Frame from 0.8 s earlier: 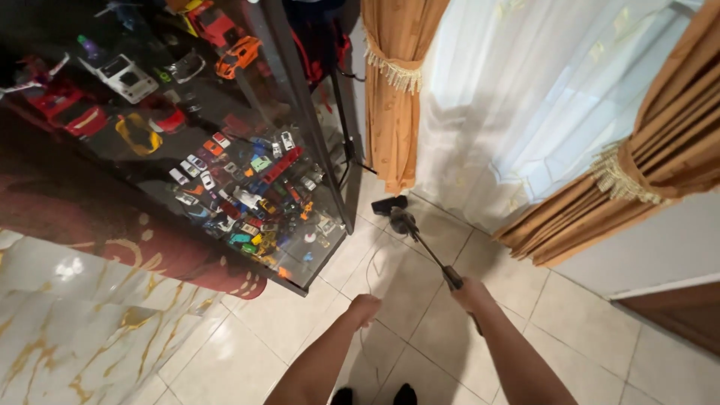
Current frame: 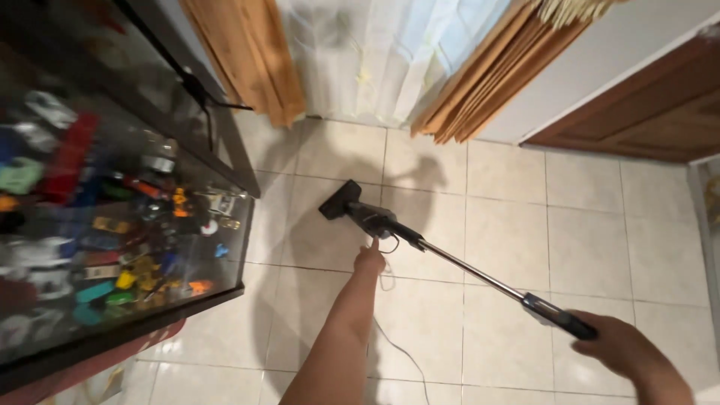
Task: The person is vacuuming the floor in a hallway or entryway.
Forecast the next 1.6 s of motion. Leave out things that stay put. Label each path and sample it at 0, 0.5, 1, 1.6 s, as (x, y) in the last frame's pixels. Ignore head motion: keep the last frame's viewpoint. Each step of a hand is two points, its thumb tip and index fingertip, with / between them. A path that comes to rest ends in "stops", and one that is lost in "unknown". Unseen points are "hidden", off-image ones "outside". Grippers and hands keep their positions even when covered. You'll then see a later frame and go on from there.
black stick vacuum cleaner: (409, 236) (410, 263) (404, 253) (407, 302)
left hand: (373, 259)/(374, 236) (382, 261)/(389, 242) (379, 259)/(374, 235) (364, 320)/(365, 323)
right hand: (575, 347)/(568, 317) outside/(581, 390) (551, 374)/(551, 362) outside/(488, 394)

